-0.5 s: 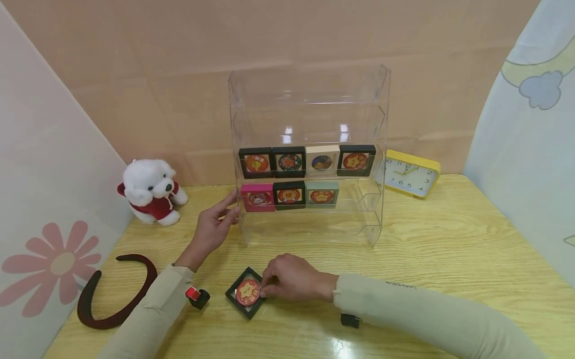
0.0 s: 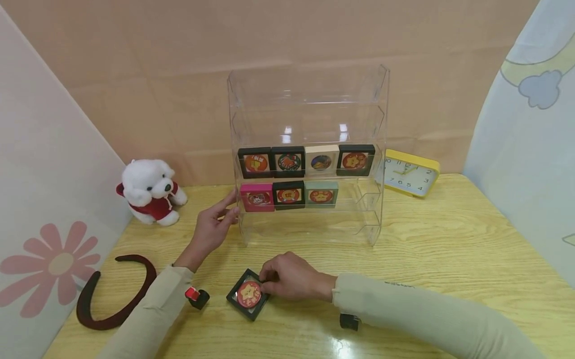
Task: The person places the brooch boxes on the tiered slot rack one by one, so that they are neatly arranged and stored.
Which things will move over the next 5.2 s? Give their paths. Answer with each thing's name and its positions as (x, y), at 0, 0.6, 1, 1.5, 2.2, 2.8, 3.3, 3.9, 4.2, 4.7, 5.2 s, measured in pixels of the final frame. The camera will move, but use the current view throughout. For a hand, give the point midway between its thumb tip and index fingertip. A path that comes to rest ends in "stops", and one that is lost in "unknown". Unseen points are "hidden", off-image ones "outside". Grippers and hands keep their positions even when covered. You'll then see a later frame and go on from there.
black square brooch box with red and gold badge: (249, 294) (250, 295) (256, 295) (269, 294) (303, 233) (357, 176) (361, 179) (358, 184) (358, 186) (355, 192) (354, 194)
right hand: (263, 292) (264, 290) (266, 283) (275, 281) (318, 224) (378, 167) (381, 169) (373, 178) (371, 180) (368, 184) (368, 188)

